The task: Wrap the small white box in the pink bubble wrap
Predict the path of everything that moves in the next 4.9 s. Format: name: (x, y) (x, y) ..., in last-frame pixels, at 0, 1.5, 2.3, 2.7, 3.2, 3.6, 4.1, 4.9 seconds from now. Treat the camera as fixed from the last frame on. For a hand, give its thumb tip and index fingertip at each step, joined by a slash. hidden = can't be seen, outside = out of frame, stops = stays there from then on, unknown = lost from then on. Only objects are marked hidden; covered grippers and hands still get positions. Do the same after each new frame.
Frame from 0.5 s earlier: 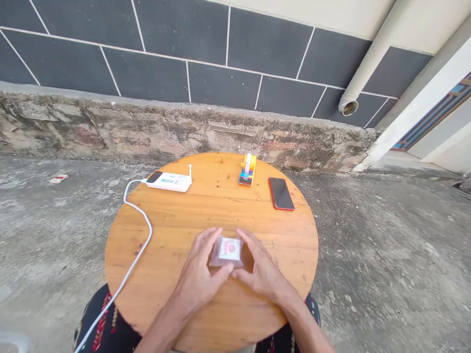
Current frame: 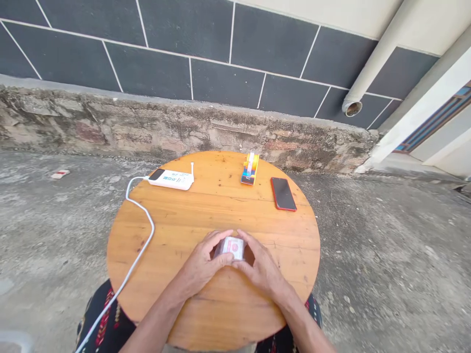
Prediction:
small white box with red logo: (233, 249) (228, 261) (230, 270) (232, 273) (232, 276) (232, 275) (233, 278) (234, 281)
pink bubble wrap sheet: (231, 250) (226, 260) (228, 269) (229, 272) (230, 273) (231, 272) (231, 275) (233, 277)
left hand: (230, 255)/(234, 232) (201, 265)/(213, 241) (214, 266)/(220, 264) (230, 268)/(222, 232) (229, 268)/(228, 233) (235, 269)/(237, 241) (233, 273)/(235, 239) (234, 272)/(231, 233)

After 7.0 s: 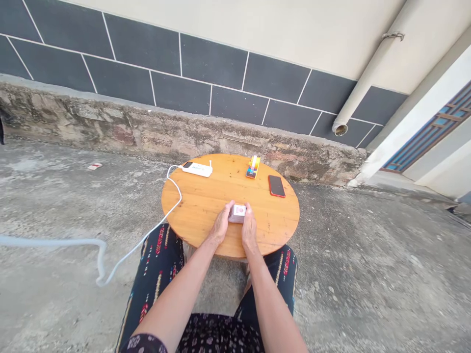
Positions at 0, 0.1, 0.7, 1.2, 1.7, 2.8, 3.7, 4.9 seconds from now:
left hand: (227, 205)/(235, 201) (229, 205)/(236, 202) (229, 209)/(229, 206) (233, 231)/(235, 233) (235, 243)/(232, 256) (232, 254)/(217, 279) (229, 273)/(206, 307) (242, 272)/(230, 312)
right hand: (250, 210)/(247, 203) (248, 210)/(246, 203) (256, 213)/(253, 206) (255, 224)/(253, 224) (241, 242)/(233, 242) (243, 245)/(234, 249) (234, 268)/(226, 273) (251, 273)/(239, 272)

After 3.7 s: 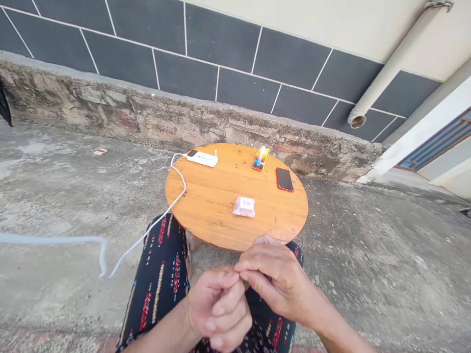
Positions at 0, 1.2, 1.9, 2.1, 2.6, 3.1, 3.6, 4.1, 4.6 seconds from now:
left hand: (238, 276)/(212, 311) (251, 275)/(239, 320) (251, 277)/(240, 314) (251, 278)/(239, 312) (262, 282)/(250, 342) (262, 277)/(251, 334) (260, 278)/(249, 324) (260, 286)/(249, 333) (266, 285)/outside
right hand: (244, 271)/(235, 276) (262, 277)/(249, 275) (259, 284)/(250, 280) (260, 282)/(252, 282) (282, 253)/(275, 253) (278, 270)/(271, 282) (273, 284)/(258, 281) (271, 294)/(259, 288) (280, 265)/(273, 264)

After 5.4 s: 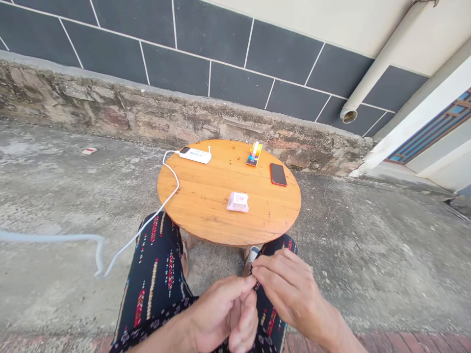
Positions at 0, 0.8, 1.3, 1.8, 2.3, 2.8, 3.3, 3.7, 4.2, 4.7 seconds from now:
left hand: (255, 276)/(244, 325) (257, 278)/(246, 322) (256, 270)/(249, 328) (256, 273)/(248, 332) (257, 282)/(246, 324) (253, 270)/(246, 325) (252, 269)/(249, 274) (248, 271)/(244, 278) (246, 286)/(237, 288) (229, 205)/(229, 201)
right hand: (266, 275)/(253, 275) (261, 280)/(253, 280) (269, 258)/(262, 260) (266, 276)/(253, 273) (264, 284)/(253, 281) (265, 256)/(261, 262) (253, 263)/(255, 279) (250, 267)/(252, 278) (261, 263)/(250, 276) (247, 213)/(252, 198)

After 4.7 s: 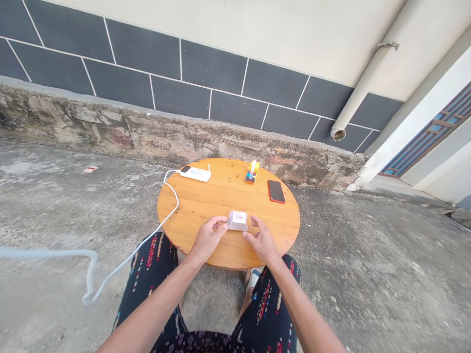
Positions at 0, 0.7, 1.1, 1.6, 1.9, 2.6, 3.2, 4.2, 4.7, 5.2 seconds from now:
small white box with red logo: (238, 220) (236, 213) (234, 212) (232, 214) (232, 215) (228, 220) (229, 221) (234, 216) stops
pink bubble wrap sheet: (237, 222) (233, 213) (231, 210) (228, 209) (227, 207) (223, 208) (223, 208) (233, 207) (229, 202) (232, 212)
left hand: (228, 225)/(228, 221) (230, 222)/(232, 212) (231, 223)/(231, 214) (230, 225)/(231, 212) (229, 227)/(229, 210) (225, 233)/(229, 211) (226, 234)/(230, 217) (216, 212)/(218, 210) (211, 215)/(217, 200) (226, 224)/(226, 230)
right hand: (246, 233)/(251, 217) (243, 219)/(241, 212) (241, 211)/(238, 216) (240, 207)/(240, 212) (241, 199)/(241, 205) (244, 186)/(244, 192) (237, 207)/(241, 210) (259, 210)/(256, 209) (239, 214)/(239, 207) (239, 256)/(240, 257)

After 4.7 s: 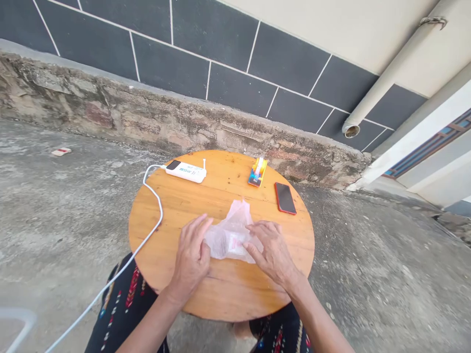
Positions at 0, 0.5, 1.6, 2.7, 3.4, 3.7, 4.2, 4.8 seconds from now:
small white box with red logo: (236, 244) (236, 244) (288, 233) stops
pink bubble wrap sheet: (233, 236) (237, 251) (234, 255) (234, 265) (231, 257) (231, 259) (236, 256) (238, 250)
left hand: (204, 241)/(214, 220) (225, 262)/(226, 268) (215, 260)/(220, 237) (215, 257)/(219, 240) (225, 235)/(231, 221) (224, 232)/(225, 216) (224, 244)/(229, 234) (235, 254)/(238, 237)
right hand: (245, 243)/(244, 230) (244, 315)/(245, 315) (288, 237)/(293, 222) (251, 244)/(251, 227) (252, 235)/(253, 220) (253, 236)/(255, 221) (255, 236)/(252, 227) (265, 234)/(260, 227)

